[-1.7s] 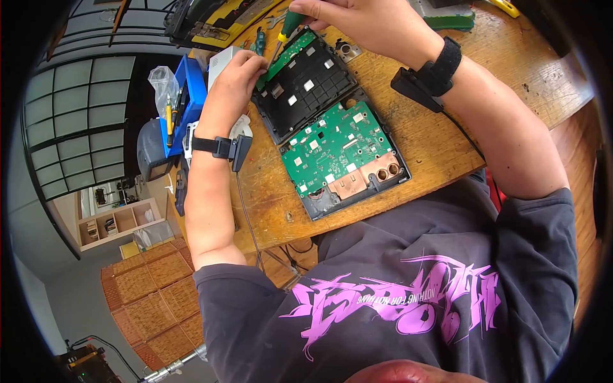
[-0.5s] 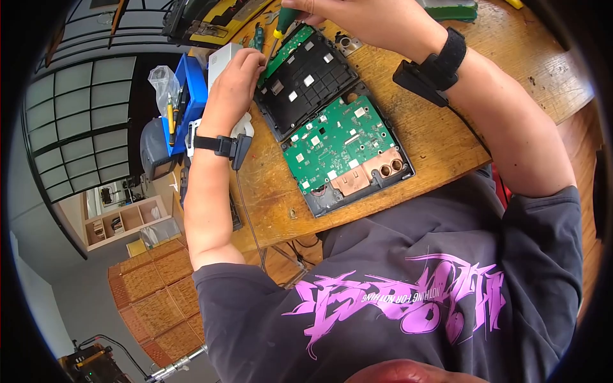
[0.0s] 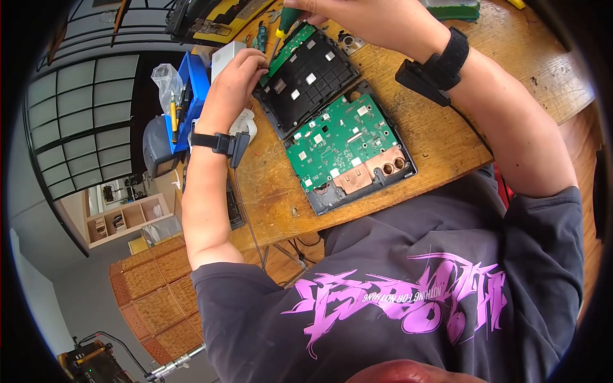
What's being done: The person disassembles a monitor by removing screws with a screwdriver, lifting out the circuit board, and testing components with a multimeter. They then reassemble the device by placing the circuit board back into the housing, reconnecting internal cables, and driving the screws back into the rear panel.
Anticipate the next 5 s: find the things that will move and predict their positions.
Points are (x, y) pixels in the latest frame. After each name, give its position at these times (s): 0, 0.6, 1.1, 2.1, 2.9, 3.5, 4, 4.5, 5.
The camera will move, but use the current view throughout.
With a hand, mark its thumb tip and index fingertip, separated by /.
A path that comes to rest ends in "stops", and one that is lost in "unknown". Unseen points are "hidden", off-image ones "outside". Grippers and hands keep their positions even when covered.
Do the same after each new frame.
green and yellow screwdriver: (284, 27) (283, 27) (284, 27) (284, 28) (283, 28) (228, 46) (206, 69) (210, 75) (212, 76)
left hand: (264, 71)/(263, 63) (263, 68)/(263, 61) (261, 68)/(262, 59) (260, 69)/(263, 63) (252, 84)/(240, 66) (257, 77)/(249, 67) stops

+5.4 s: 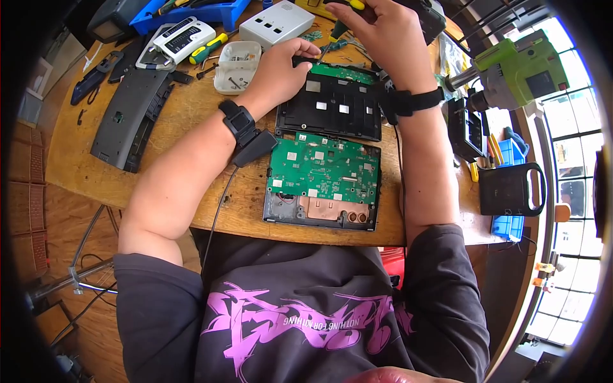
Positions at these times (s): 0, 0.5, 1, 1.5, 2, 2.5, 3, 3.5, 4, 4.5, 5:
left hand: (308, 64)/(314, 51) (323, 56)/(320, 48) (320, 53)/(320, 50) (321, 54)/(322, 51) (320, 51)/(317, 50) (321, 50)/(319, 51) (318, 50)/(318, 54) (317, 50)/(320, 55) (319, 51)/(320, 56) (319, 51)/(321, 56) (314, 51)/(317, 57)
right hand: (339, 9)/(366, 14) (333, 4)/(361, 14) (338, 7)/outside (334, 8)/(330, 2) (330, 9)/outside (326, 8)/outside (334, 12)/outside (326, 6)/outside (333, 1)/outside (332, 6)/(338, 1) (336, 9)/outside

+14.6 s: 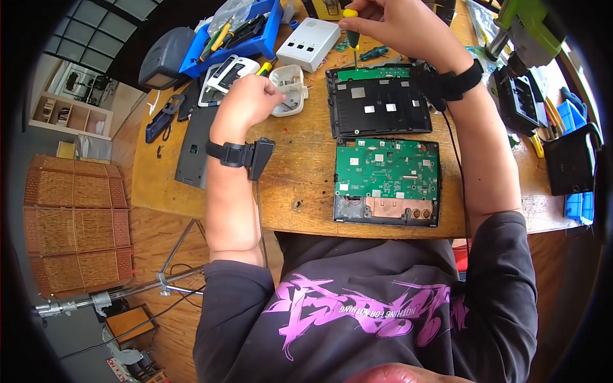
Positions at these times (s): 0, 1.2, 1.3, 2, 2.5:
green and yellow screwdriver: (353, 43) (354, 42) (355, 42) (375, 27) (408, 11)
left hand: (283, 99)/(273, 99) (280, 114)/(275, 109) (280, 114)/(276, 109) (285, 113)/(285, 108) (284, 109)/(281, 107)
right hand: (350, 21)/(363, 15) (350, 20)/(364, 14) (351, 19)/(365, 14) (376, 2)/outside outside

